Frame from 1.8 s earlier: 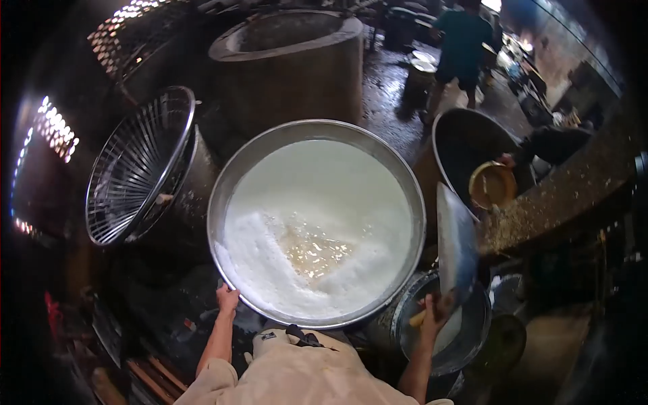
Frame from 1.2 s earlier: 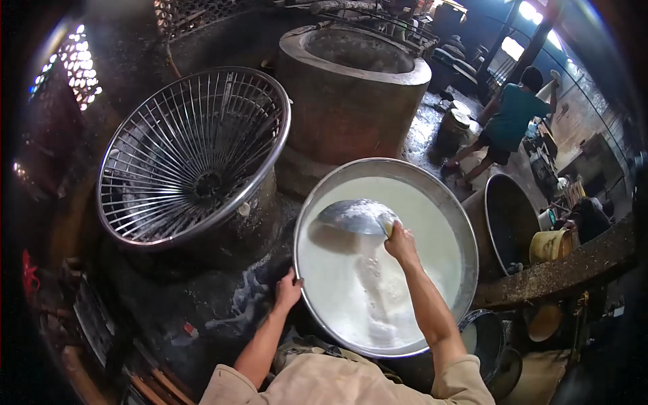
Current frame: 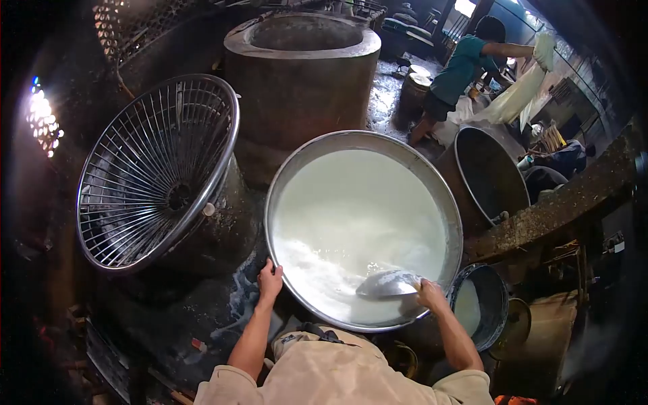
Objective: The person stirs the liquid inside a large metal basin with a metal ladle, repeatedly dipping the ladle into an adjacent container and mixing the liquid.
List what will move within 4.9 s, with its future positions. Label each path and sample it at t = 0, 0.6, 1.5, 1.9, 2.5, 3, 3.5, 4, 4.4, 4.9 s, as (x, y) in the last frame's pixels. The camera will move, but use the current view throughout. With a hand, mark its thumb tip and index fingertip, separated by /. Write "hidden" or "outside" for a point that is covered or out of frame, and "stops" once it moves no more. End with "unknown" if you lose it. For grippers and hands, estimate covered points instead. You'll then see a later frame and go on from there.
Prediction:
large metal ladle with wooden handle: (390, 285) (433, 224) (335, 266) (314, 213) (334, 245) (389, 284) (434, 228) (381, 253) (341, 271) (320, 220)
left hand: (280, 266)/(272, 258) (287, 280)/(271, 269) (282, 267)/(276, 263) (282, 269)/(276, 262) (282, 267)/(275, 262) (281, 267)/(271, 260) (286, 278)/(279, 271) (287, 278)/(281, 274) (282, 269)/(279, 265) (282, 268)/(277, 266)
right hand: (420, 293)/(422, 286) (457, 248)/(459, 238) (363, 296)/(368, 288) (356, 237)/(357, 226) (364, 253)/(366, 249) (419, 292)/(421, 287) (460, 254)/(461, 244) (409, 273)/(410, 268) (369, 297)/(374, 292) (362, 241)/(363, 229)

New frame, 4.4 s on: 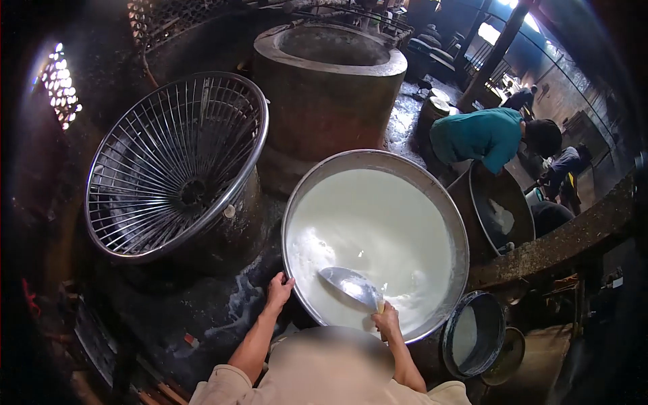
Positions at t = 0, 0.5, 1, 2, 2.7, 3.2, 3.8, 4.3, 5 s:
large metal ladle with wooden handle: (351, 287) (340, 235) (346, 255) (441, 274) (382, 278) (340, 285) (337, 231) (368, 287) (438, 279)
right hand: (376, 314)/(381, 310) (379, 260)/(381, 249) (377, 264)/(379, 261) (470, 302)/(470, 288) (404, 299)/(408, 295) (370, 316)/(373, 306) (366, 246)/(369, 239) (391, 297)/(394, 294) (471, 300)/(470, 287)

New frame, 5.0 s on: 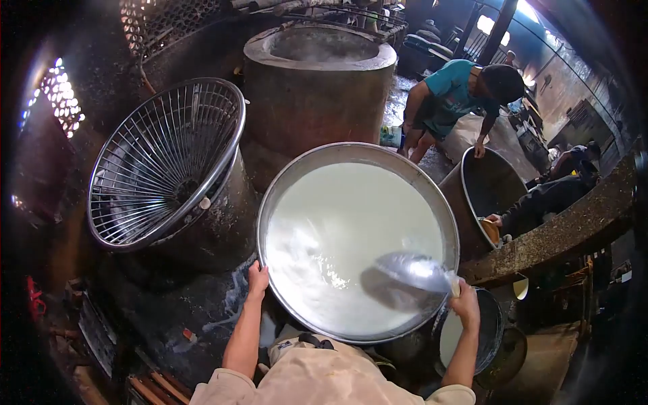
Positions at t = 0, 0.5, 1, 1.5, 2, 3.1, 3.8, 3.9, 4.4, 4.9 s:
large metal ladle with wooden handle: (416, 272) (382, 265) (328, 282) (305, 236) (323, 247) (422, 251) (343, 279) (332, 282) (306, 240) (322, 250)
right hand: (453, 296)/(453, 281) (405, 286)/(409, 282) (352, 310)/(357, 304) (345, 261)/(348, 248) (352, 256)/(355, 253) (446, 281)/(450, 268) (365, 306)/(372, 298) (357, 308)/(363, 302) (347, 268)/(350, 255) (350, 260)/(353, 256)

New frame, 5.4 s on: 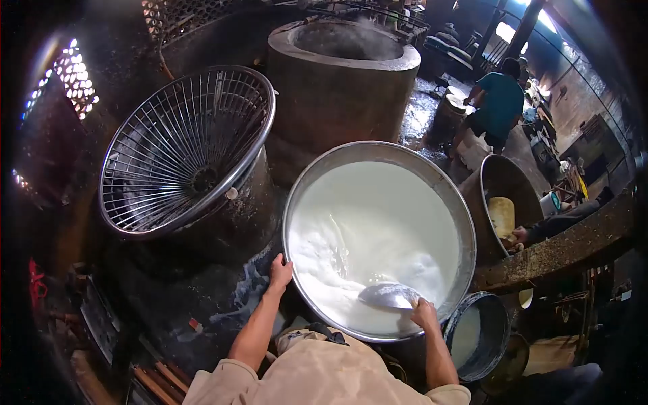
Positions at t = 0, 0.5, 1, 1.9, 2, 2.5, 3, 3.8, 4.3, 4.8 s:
large metal ladle with wooden handle: (390, 297) (445, 266) (396, 265) (370, 296) (421, 292) (491, 330) (459, 333) (456, 328) (486, 329) (432, 291)
left hand: (292, 261)/(287, 258) (287, 261)/(283, 255) (288, 261)/(284, 256) (292, 263)/(289, 255) (291, 261)/(288, 255) (296, 284)/(293, 276) (311, 318)/(298, 303) (316, 320)/(303, 307) (319, 319)/(298, 304) (309, 303)/(295, 291)
right hand: (415, 312)/(418, 305) (469, 293)/(472, 281) (420, 289)/(424, 284) (409, 341)/(419, 321) (444, 341)/(457, 326) (492, 363)/(500, 360) (449, 351)/(447, 352) (444, 354)/(443, 355) (482, 368)/(483, 369) (426, 341)/(427, 342)

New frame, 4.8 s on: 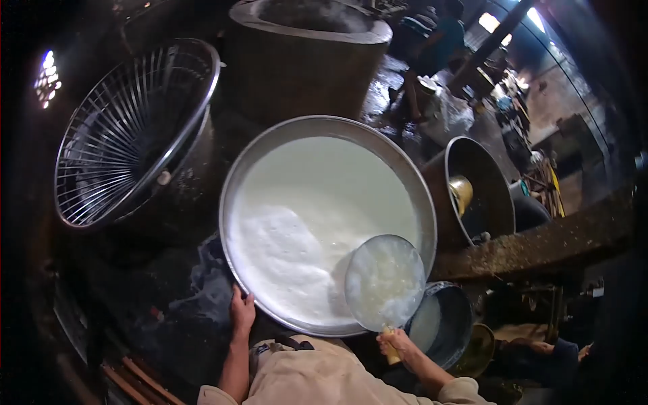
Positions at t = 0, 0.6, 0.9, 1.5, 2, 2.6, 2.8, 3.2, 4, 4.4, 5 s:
large metal ladle with wooden handle: (385, 283) (313, 243) (323, 246) (376, 252) (409, 271) (425, 257) (366, 202) (274, 176) (322, 273) (374, 287) (376, 246)
left hand: (251, 294)/(236, 281) (242, 279)/(225, 263) (242, 279)/(227, 263) (240, 272)/(231, 261) (236, 271)/(230, 262) (240, 268)/(236, 261) (234, 258)/(232, 251) stops
right hand: (378, 338)/(380, 338) (306, 291)/(306, 291) (319, 292)/(320, 292) (372, 292)/(374, 294) (390, 313)/(390, 314) (385, 304)/(387, 309) (360, 265)/(365, 261) (308, 194)/(312, 187) (355, 288)/(356, 288) (418, 311)/(422, 301) (399, 274)/(406, 269)

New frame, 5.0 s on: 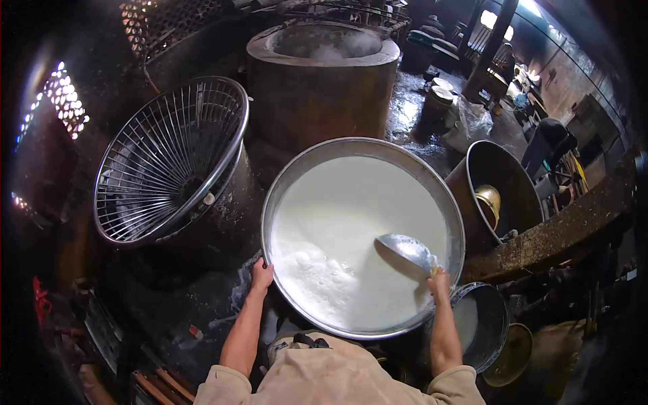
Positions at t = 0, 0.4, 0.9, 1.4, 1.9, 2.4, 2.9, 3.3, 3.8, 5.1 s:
large metal ladle with wooden handle: (407, 252) (361, 268) (310, 261) (304, 211) (344, 263) (398, 292) (420, 244) (380, 263) (324, 271) (353, 278)
right hand: (431, 276)/(437, 271) (384, 297)/(392, 291) (345, 296)/(351, 288) (335, 226)/(338, 217) (371, 277)/(375, 273) (436, 309)/(437, 300) (445, 270)/(447, 264) (401, 284)/(408, 283) (349, 304)/(356, 299) (379, 291)/(384, 287)

